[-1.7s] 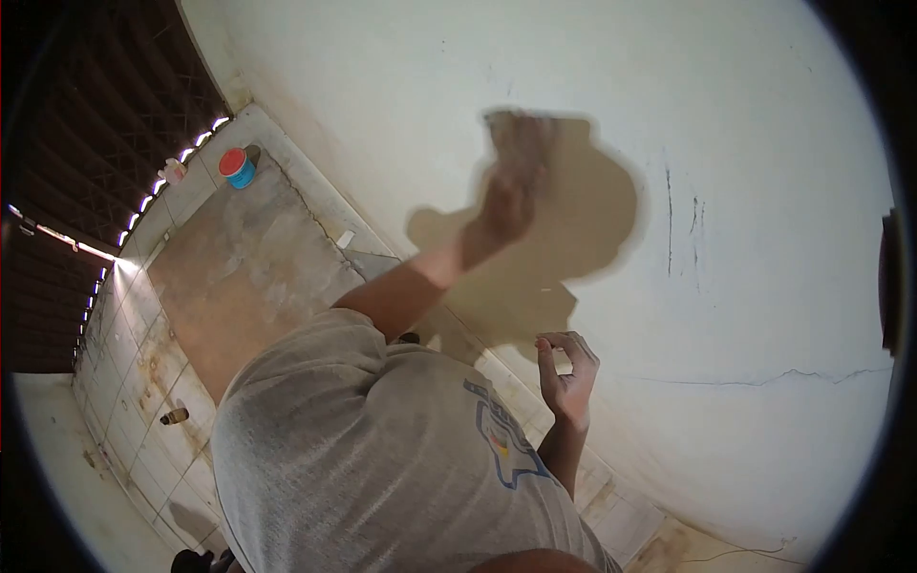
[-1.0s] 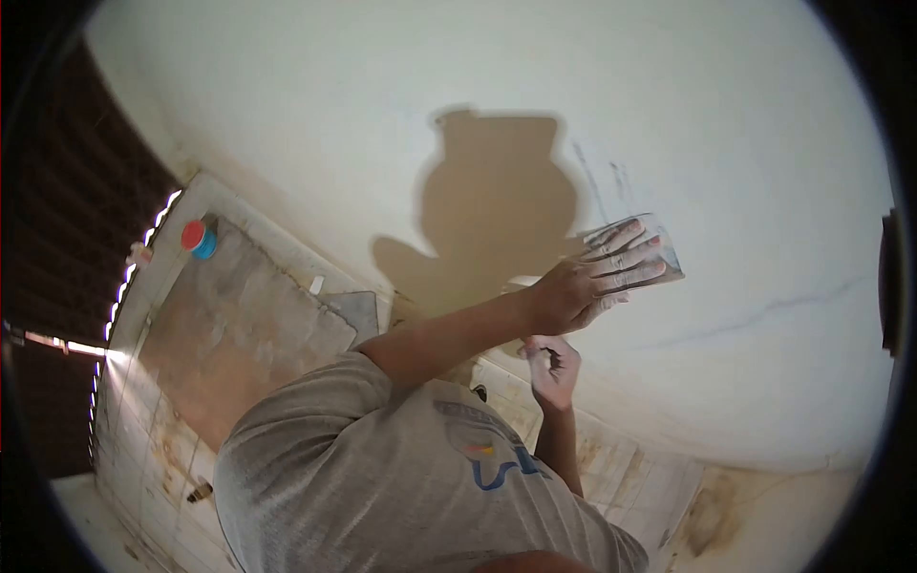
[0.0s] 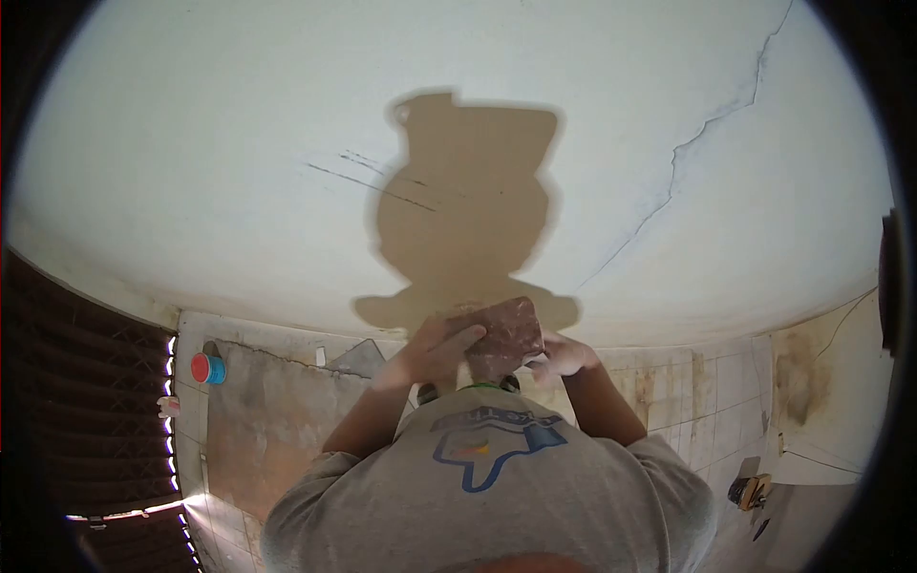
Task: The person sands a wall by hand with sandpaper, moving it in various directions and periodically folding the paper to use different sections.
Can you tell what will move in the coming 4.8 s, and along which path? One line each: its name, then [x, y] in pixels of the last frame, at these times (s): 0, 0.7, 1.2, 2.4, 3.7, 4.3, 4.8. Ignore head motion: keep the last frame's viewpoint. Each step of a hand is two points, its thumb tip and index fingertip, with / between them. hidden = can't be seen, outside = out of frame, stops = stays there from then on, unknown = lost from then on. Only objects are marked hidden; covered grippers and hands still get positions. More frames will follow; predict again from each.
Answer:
reddish-brown sandpaper sheet with pale backing: [502, 337] [493, 257] [518, 210] [514, 209] [455, 155] [534, 137] [548, 232]
left hand: [472, 323]/[486, 315] [377, 331]/[397, 334] [386, 344]/[402, 344] [411, 298]/[404, 283] [359, 321]/[374, 321] [352, 308]/[370, 308] [395, 301]/[409, 304]
right hand: [509, 365]/[478, 317] [477, 276]/[482, 243] [484, 237]/[511, 192] [489, 241]/[491, 195] [434, 209]/[433, 150] [471, 179]/[507, 128] [517, 255]/[535, 222]

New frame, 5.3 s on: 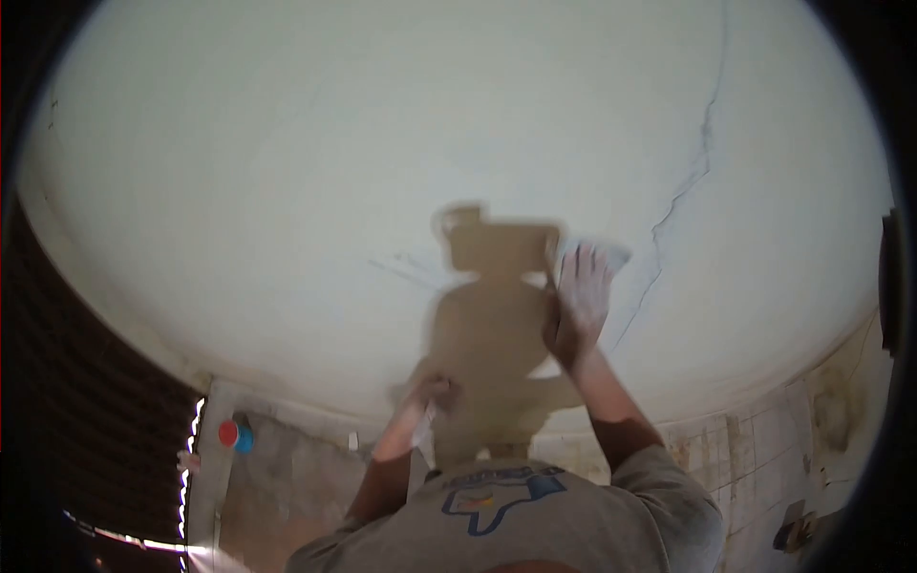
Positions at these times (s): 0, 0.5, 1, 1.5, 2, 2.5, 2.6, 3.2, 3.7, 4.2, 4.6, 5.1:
reddish-brown sandpaper sheet with pale backing: [593, 261] [590, 211] [592, 225] [568, 257] [516, 333] [462, 409] [454, 419] [556, 471] [548, 488] [578, 476] [604, 459] [477, 297]
left hand: [439, 380]/[453, 381] [403, 390]/[417, 389] [403, 392]/[416, 393] [351, 393]/[363, 394] [362, 396]/[372, 398] [437, 421]/[451, 417] [441, 424]/[456, 415] [549, 479]/[556, 464] [545, 486]/[538, 471] [593, 498]/[575, 461] [610, 478]/[600, 437] [517, 305]/[453, 288]
right hand: [550, 294]/[566, 253] [557, 255]/[567, 204] [551, 270]/[559, 226] [519, 297]/[533, 256] [506, 354]/[510, 327] [457, 425]/[471, 409] [451, 433]/[469, 416] [570, 478]/[573, 465] [571, 492]/[566, 486] [593, 482]/[590, 481] [625, 469]/[625, 446] [661, 393]/[674, 356]

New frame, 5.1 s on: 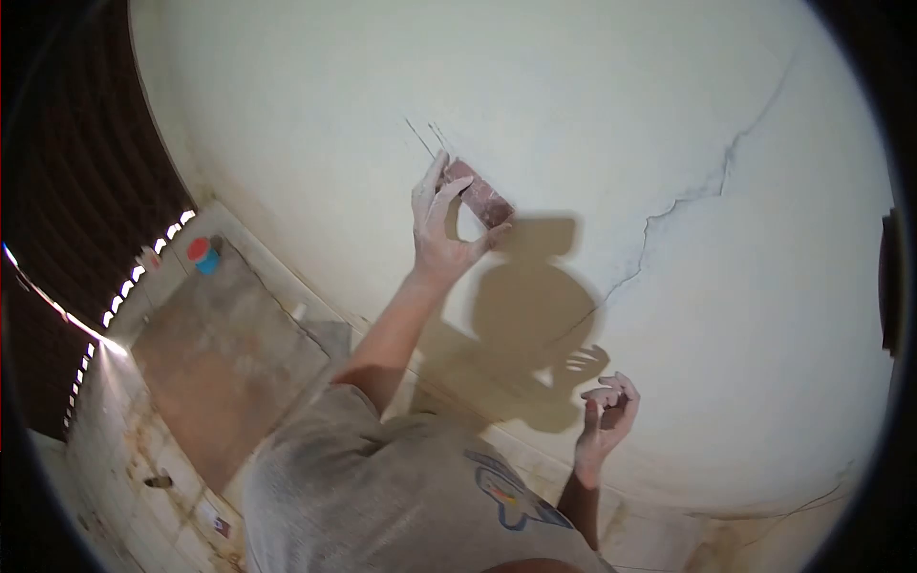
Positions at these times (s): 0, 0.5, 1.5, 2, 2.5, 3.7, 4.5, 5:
reddish-brown sandpaper sheet with pale backing: [479, 195] [447, 225] [586, 394] [591, 400] [584, 375] [547, 359] [593, 387] [593, 361]
left hand: [507, 226]/[463, 174] [465, 251]/[442, 211] [595, 421]/[583, 362] [608, 426]/[598, 353] [592, 398]/[595, 332] [525, 361]/[540, 349] [583, 389]/[586, 378] [580, 363]/[596, 349]
right hand: [586, 396]/[617, 374] [556, 368]/[573, 353] [591, 404]/[601, 384] [598, 411]/[590, 396] [590, 391]/[607, 349] [529, 391]/[574, 334] [583, 401]/[630, 355] [603, 380]/[620, 365]

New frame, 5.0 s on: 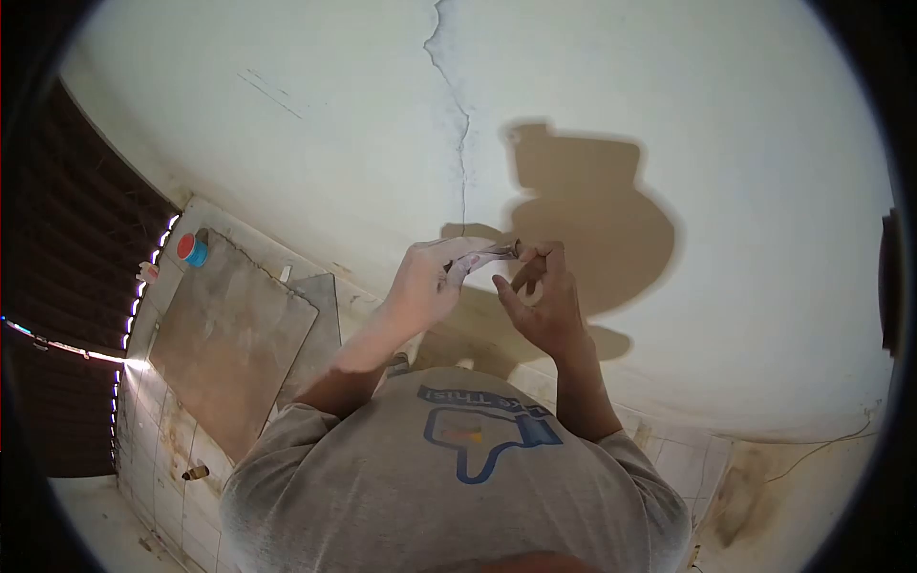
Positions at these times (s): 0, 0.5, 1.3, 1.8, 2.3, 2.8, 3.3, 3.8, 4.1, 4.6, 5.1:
reddish-brown sandpaper sheet with pale backing: [484, 256] [478, 274] [446, 260] [438, 283] [448, 274] [472, 260] [507, 266] [551, 183] [518, 188] [429, 109] [465, 155]
left hand: [470, 260]/[488, 240] [454, 276]/[455, 243] [444, 277]/[449, 261] [445, 299]/[438, 279] [446, 291]/[445, 265] [454, 297]/[457, 247] [482, 305]/[503, 245] [536, 239]/[547, 154] [532, 238]/[517, 150] [488, 170]/[415, 82] [487, 187]/[445, 132]
right hand: [503, 280]/[522, 257] [503, 274]/[536, 271] [477, 281]/[497, 289] [444, 308]/[454, 275] [458, 300]/[464, 267] [474, 291]/[487, 249] [496, 288]/[537, 251] [539, 221]/[569, 202] [523, 235]/[544, 199] [517, 246]/[501, 232] [454, 306]/[446, 285]

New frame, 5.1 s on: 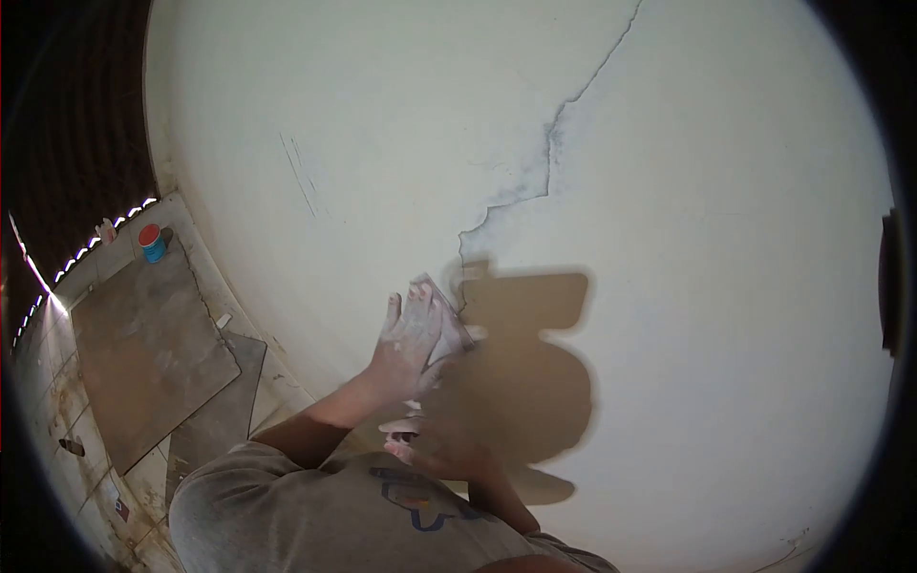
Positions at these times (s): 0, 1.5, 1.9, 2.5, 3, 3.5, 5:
reddish-brown sandpaper sheet with pale backing: [443, 321] [412, 391] [567, 170] [405, 391] [398, 393] [373, 393] [387, 410]
left hand: [451, 353]/[434, 296] [428, 415]/[403, 376] [623, 238]/[575, 110] [417, 417]/[400, 383] [403, 415]/[390, 386] [373, 415]/[365, 368] [384, 417]/[387, 361]
right hand: [393, 448]/[390, 428] [416, 513]/[419, 512] [427, 509]/[436, 508] [413, 499]/[421, 495] [411, 500]/[413, 493] [390, 446]/[393, 438] [409, 434]/[409, 424]

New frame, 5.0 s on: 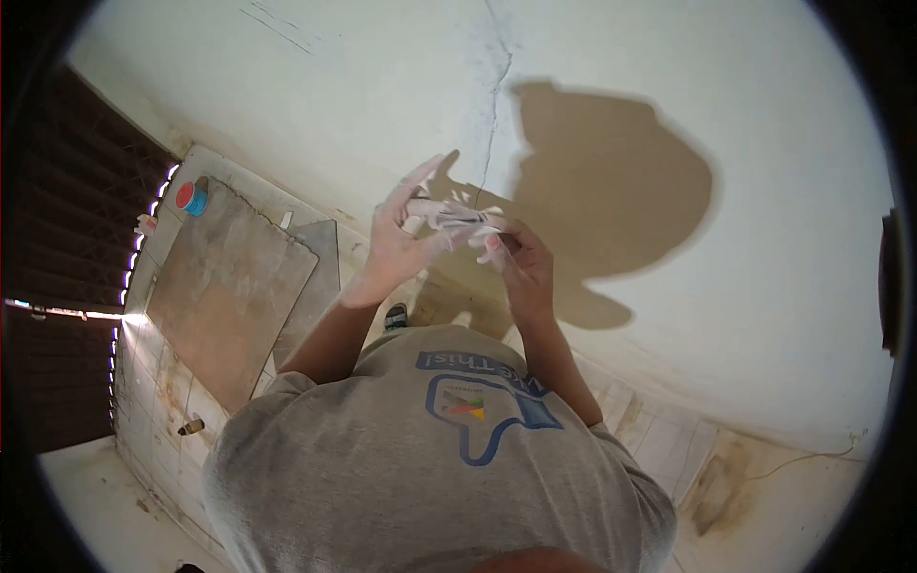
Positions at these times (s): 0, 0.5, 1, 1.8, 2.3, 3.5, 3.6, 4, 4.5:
reddish-brown sandpaper sheet with pale backing: [456, 218] [457, 135] [385, 129] [253, 102] [402, 124] [457, 240] [473, 233] [473, 257] [486, 263]
left hand: [454, 227]/[439, 159] [473, 140]/[437, 97] [413, 127]/[365, 116] [283, 83]/[274, 93] [406, 125]/[401, 123] [442, 272]/[416, 203] [444, 275]/[431, 214] [448, 254]/[465, 244] [461, 257]/[474, 251]
right hand: [487, 241]/[485, 230] [545, 278]/[538, 278] [535, 294]/[530, 293] [503, 280]/[500, 278] [477, 275]/[481, 276] [452, 254]/[462, 226] [459, 264]/[473, 230] [498, 267]/[508, 232] [513, 276]/[493, 251]

